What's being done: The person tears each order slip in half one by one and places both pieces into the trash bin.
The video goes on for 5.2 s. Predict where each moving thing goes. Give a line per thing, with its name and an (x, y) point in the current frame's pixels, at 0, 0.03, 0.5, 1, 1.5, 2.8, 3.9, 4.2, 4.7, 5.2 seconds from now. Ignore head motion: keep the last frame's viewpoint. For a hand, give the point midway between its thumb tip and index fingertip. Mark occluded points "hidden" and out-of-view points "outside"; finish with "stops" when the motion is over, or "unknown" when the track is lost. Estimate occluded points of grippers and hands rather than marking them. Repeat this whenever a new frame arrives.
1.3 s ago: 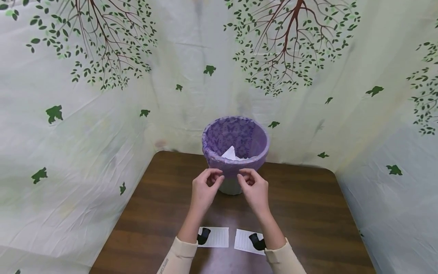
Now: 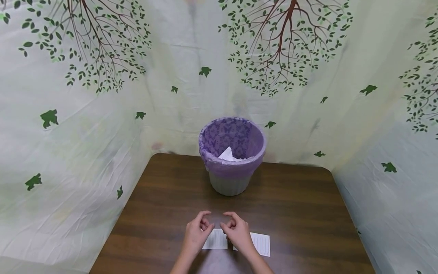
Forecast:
white lined order slip: (215, 239) (215, 239) (215, 239) (211, 238) (210, 237) (210, 238) (214, 236) (218, 224) (226, 212) (231, 207)
left hand: (206, 219) (206, 219) (202, 225) (200, 230) (199, 233) (202, 238) (207, 231) (211, 222) (219, 211) (224, 208)
right hand: (215, 219) (215, 220) (210, 227) (207, 232) (205, 236) (204, 238) (209, 231) (211, 223) (220, 212) (225, 209)

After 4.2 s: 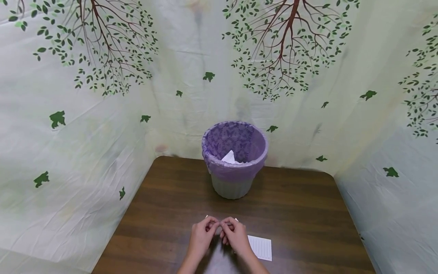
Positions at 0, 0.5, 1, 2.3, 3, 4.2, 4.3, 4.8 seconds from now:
white lined order slip: (220, 225) (228, 213) (233, 208) (232, 208) (228, 209) (254, 168) (254, 162) (242, 152)
left hand: (213, 223) (221, 212) (226, 209) (226, 212) (225, 216) (218, 173) (218, 168) (221, 152)
right hand: (213, 224) (222, 213) (227, 210) (230, 202) (243, 192) (243, 173) (242, 167) (240, 152)

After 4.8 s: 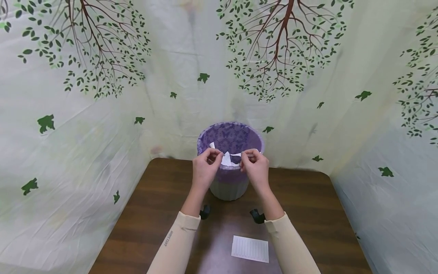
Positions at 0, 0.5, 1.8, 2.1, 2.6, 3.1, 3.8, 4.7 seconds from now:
left hand: (216, 154) (218, 155) (233, 199) (233, 205) (235, 214) (236, 221) (241, 232) (243, 244)
right hand: (235, 154) (235, 155) (249, 199) (251, 207) (251, 220) (247, 231) (250, 240) (249, 245)

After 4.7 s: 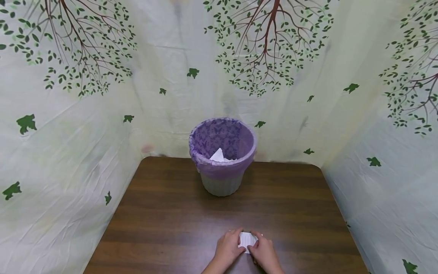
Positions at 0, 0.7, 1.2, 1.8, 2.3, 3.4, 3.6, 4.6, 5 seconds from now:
white lined order slip: (246, 241) (247, 243) (244, 244) (244, 238) (241, 221) (235, 209) (235, 210) (237, 211) (238, 213)
left hand: (237, 238) (238, 244) (237, 241) (235, 234) (232, 219) (228, 209) (228, 210) (230, 213) (231, 215)
right hand: (243, 239) (243, 239) (242, 241) (240, 234) (235, 221) (230, 211) (231, 209) stops

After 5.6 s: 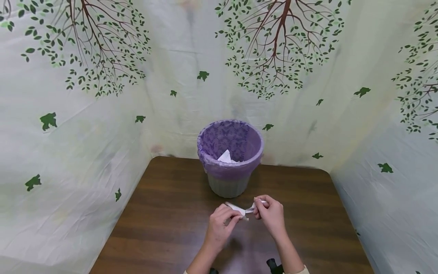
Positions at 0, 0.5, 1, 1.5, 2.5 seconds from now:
white lined order slip: (246, 211) (231, 207) (225, 195) (219, 169) (246, 157)
left hand: (236, 216) (230, 210) (223, 201) (218, 177) (216, 156)
right hand: (248, 200) (256, 199) (247, 194) (244, 175) (236, 155)

